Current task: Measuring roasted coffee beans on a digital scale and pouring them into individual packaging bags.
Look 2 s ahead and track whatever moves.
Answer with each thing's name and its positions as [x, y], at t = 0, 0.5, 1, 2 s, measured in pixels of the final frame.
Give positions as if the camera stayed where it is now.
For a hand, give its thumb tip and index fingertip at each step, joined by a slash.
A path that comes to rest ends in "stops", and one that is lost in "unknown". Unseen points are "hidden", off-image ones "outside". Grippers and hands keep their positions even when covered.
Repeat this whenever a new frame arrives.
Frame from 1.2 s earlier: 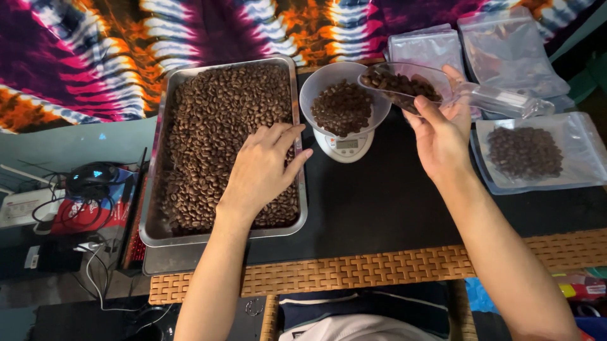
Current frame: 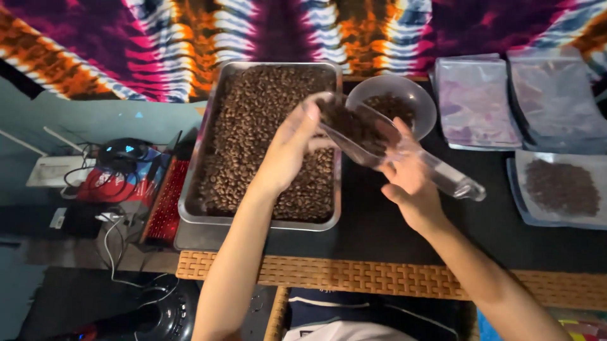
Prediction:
clear plastic scoop: [391, 147] [328, 164] [303, 168] [315, 153]
left hand: [312, 108]/[329, 94] [301, 99]/[301, 106] [291, 116]/[284, 112] [380, 154]/[372, 156]
right hand: [381, 192]/[395, 120] [332, 229]/[331, 204] [306, 223]/[290, 200] [433, 151]/[451, 124]

